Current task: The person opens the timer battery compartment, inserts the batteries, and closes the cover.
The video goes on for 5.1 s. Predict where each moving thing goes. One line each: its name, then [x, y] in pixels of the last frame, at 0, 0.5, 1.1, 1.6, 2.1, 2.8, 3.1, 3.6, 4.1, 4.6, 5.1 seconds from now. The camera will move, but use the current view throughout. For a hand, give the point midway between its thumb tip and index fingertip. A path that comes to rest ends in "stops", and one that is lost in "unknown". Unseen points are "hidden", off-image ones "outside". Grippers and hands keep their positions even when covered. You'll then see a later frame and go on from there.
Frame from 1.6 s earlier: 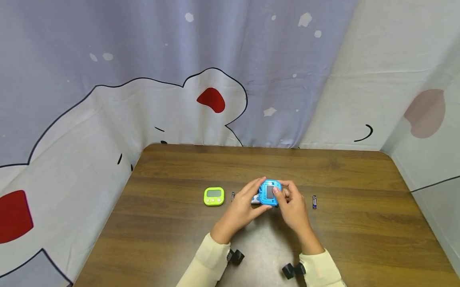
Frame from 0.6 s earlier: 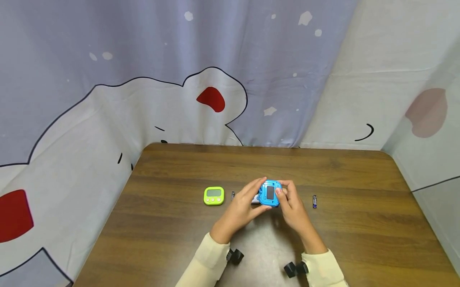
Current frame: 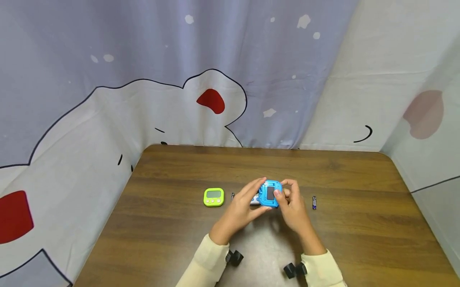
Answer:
blue battery cover: hidden [283, 191] [283, 191] [283, 194] [284, 194] [283, 194] [285, 194] [292, 196] [286, 213] [284, 234] [288, 233]
right hand: [274, 186] [274, 186] [275, 185] [279, 184] [280, 189] [281, 188] [284, 190] [292, 194] [286, 210] [282, 229] [285, 227]

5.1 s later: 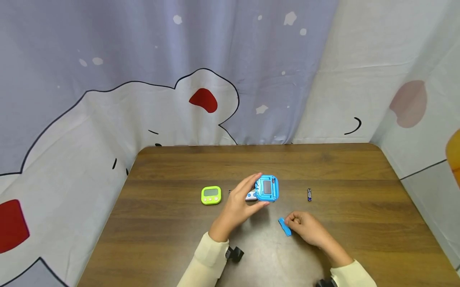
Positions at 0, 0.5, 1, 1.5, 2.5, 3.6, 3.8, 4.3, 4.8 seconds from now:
blue digital timer: [267, 188] [266, 188] [263, 185] [259, 182] stops
small dark battery: [309, 195] [309, 195] [309, 195] [309, 195] [309, 195] [309, 196] [309, 196] [308, 196] [298, 188]
left hand: [262, 188] [261, 187] [258, 185] [254, 182] stops
right hand: [282, 221] [286, 220] [287, 223] [288, 223] [307, 199] [305, 193] [305, 194] [304, 194] [294, 187]

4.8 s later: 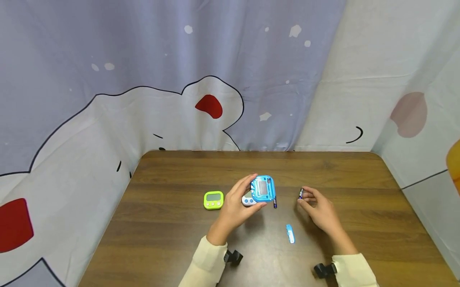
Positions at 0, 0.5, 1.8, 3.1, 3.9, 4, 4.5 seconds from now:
small dark battery: [301, 194] [292, 186] [277, 195] stops
right hand: [297, 193] [289, 186] [273, 196] [275, 197] [277, 193] stops

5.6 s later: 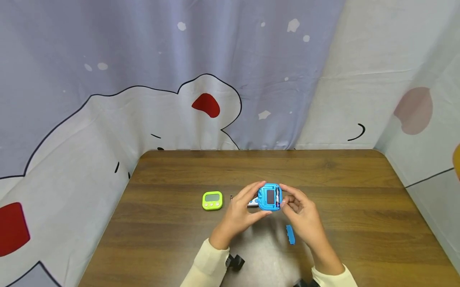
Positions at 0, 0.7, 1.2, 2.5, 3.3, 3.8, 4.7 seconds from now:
left hand: [265, 197] [263, 195] [263, 195] [263, 193] [262, 193] [260, 193] [258, 191]
right hand: [276, 194] [275, 193] [275, 193] [275, 193] [281, 204] [284, 219] [285, 231]

